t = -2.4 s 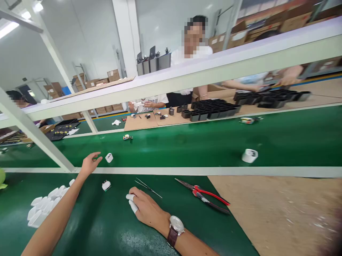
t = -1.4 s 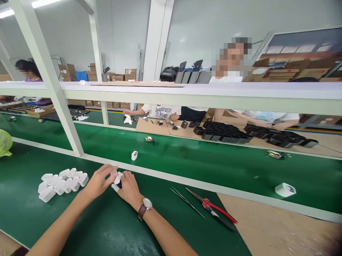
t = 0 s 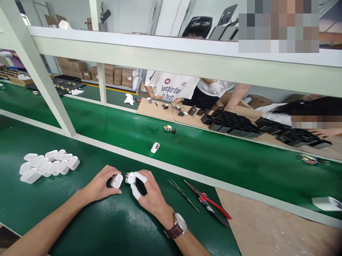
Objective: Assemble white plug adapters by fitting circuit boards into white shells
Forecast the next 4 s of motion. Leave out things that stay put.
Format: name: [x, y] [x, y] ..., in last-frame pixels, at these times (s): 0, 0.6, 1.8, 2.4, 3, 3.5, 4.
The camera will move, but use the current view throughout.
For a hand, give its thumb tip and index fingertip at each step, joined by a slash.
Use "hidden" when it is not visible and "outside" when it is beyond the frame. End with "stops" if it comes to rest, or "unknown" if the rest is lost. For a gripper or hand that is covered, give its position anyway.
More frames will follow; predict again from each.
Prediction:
white adapter shell: [116, 181] [115, 184] [122, 186] [124, 185] [121, 170] [122, 136] [128, 137]
circuit board with white pad: [130, 178] [120, 185] [125, 187] [125, 186] hidden hidden hidden
left hand: [120, 190]/[121, 176] [122, 189]/[122, 177] [120, 191]/[123, 190] [121, 191]/[123, 192] [116, 166]/[114, 169] [123, 132]/[120, 133] [73, 163]/[70, 158]
right hand: [135, 183]/[133, 173] [128, 192]/[124, 178] [126, 190]/[122, 186] [134, 181]/[129, 174] [133, 183]/[128, 179] [135, 184]/[129, 184] [134, 184]/[127, 185]

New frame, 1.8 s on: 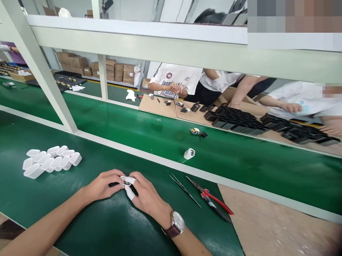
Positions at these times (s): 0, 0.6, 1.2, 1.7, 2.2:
white adapter shell: [125, 181] [126, 181] [123, 166] [124, 132] [130, 134]
left hand: [122, 187]/[125, 185] [123, 187]/[126, 187] [118, 162]/[116, 165] [125, 129]/[122, 129] [75, 158]/[72, 154]
right hand: [129, 186]/[124, 181] [137, 177]/[131, 170] [136, 179]/[131, 174] [137, 180]/[132, 180] [136, 180]/[130, 180]

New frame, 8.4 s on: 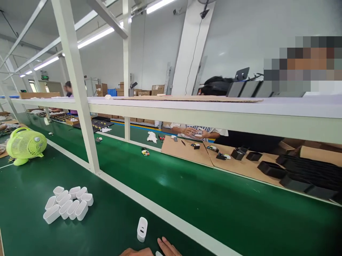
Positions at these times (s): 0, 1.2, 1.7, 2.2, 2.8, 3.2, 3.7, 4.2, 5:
white adapter shell: [142, 229] [142, 229] [142, 229] [142, 229] [142, 229] [141, 236] [140, 244] [142, 247] outside
circuit board with white pad: hidden [105, 163] [105, 163] [105, 163] [128, 170] outside outside outside outside

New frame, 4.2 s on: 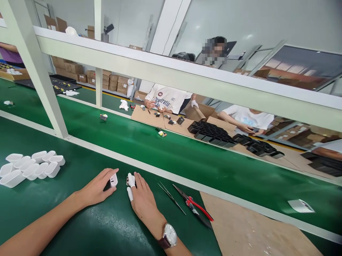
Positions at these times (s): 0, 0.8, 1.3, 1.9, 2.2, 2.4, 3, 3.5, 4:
white adapter shell: [113, 181] [118, 185] [119, 186] [124, 190] [126, 193] [127, 193] stops
circuit board with white pad: [130, 180] [127, 186] [125, 187] [126, 189] [126, 194] [127, 193] [127, 192] [128, 193] [129, 195]
metal tweezers: [172, 198] [172, 198] [172, 198] [172, 198] [172, 198] [172, 198] [141, 188] [132, 194] [133, 195]
left hand: [113, 186]/[119, 170] [117, 191]/[122, 171] [116, 191]/[123, 171] [118, 198]/[124, 176] [119, 198]/[123, 188] [119, 197]/[124, 190] [120, 196]/[123, 181] [121, 199]/[125, 178] [121, 199]/[126, 179]
right hand: [133, 188]/[130, 176] [131, 193]/[128, 180] [133, 196]/[127, 179] [124, 198]/[120, 189] [125, 197]/[121, 193] [128, 195]/[125, 187] [144, 189]/[141, 190] [137, 196]/[136, 200] [141, 201]/[138, 205]

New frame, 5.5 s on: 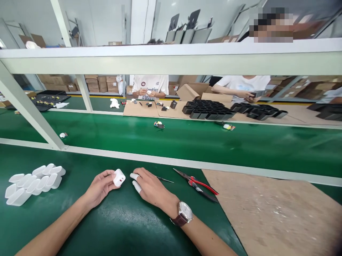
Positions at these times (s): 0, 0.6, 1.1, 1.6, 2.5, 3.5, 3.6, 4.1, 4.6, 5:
white adapter shell: [119, 178] [134, 151] [186, 150] stops
white adapter shell: hidden [61, 172] [61, 172] [72, 167] [117, 179] [113, 180] stops
circuit board with white pad: [64, 135] [64, 135] [64, 135] [64, 135] [64, 135] [110, 141] [112, 141] [138, 172] [130, 181] [121, 176]
left hand: [117, 175]/[117, 175] [119, 150]/[118, 150] [105, 161]/[106, 150] [77, 165]/[76, 168] [115, 187]/[114, 166] [111, 143]/[106, 134] [115, 142]/[110, 133] [125, 167]/[125, 158] [115, 189]/[116, 174] [114, 192]/[116, 174]
right hand: [137, 181]/[132, 178] [129, 189]/[126, 187] [131, 187]/[125, 185] [139, 182]/[134, 176] [164, 183]/[153, 175] [134, 178]/[128, 178] [134, 178]/[128, 176] [134, 177]/[130, 167] [129, 183]/[127, 174] [135, 184]/[129, 179]

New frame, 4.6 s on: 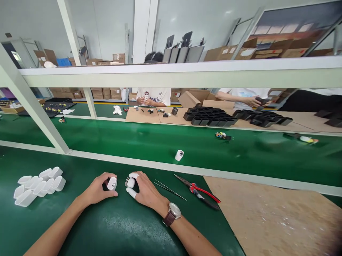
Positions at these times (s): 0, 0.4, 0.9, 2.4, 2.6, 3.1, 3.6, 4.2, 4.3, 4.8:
white adapter shell: [112, 184] [114, 186] [116, 187] [121, 191] [123, 191] [125, 189] [123, 183] [112, 146] [113, 146] [117, 147]
circuit board with white pad: [130, 183] [122, 178] [103, 174] [111, 180] [116, 180] [126, 180] hidden hidden hidden hidden
left hand: [116, 193]/[117, 178] [115, 196]/[118, 178] [120, 194]/[122, 179] [120, 198]/[123, 195] [119, 197]/[123, 197] [121, 198]/[128, 193] [118, 180]/[119, 180] [114, 147]/[112, 146] [114, 146]/[113, 144] [72, 174]/[68, 170]
right hand: [130, 187]/[128, 178] [136, 189]/[130, 184] [129, 193]/[122, 182] [127, 196]/[123, 192] [127, 196]/[122, 191] [136, 184]/[129, 179] [137, 188]/[128, 181] [134, 188]/[129, 186] stops

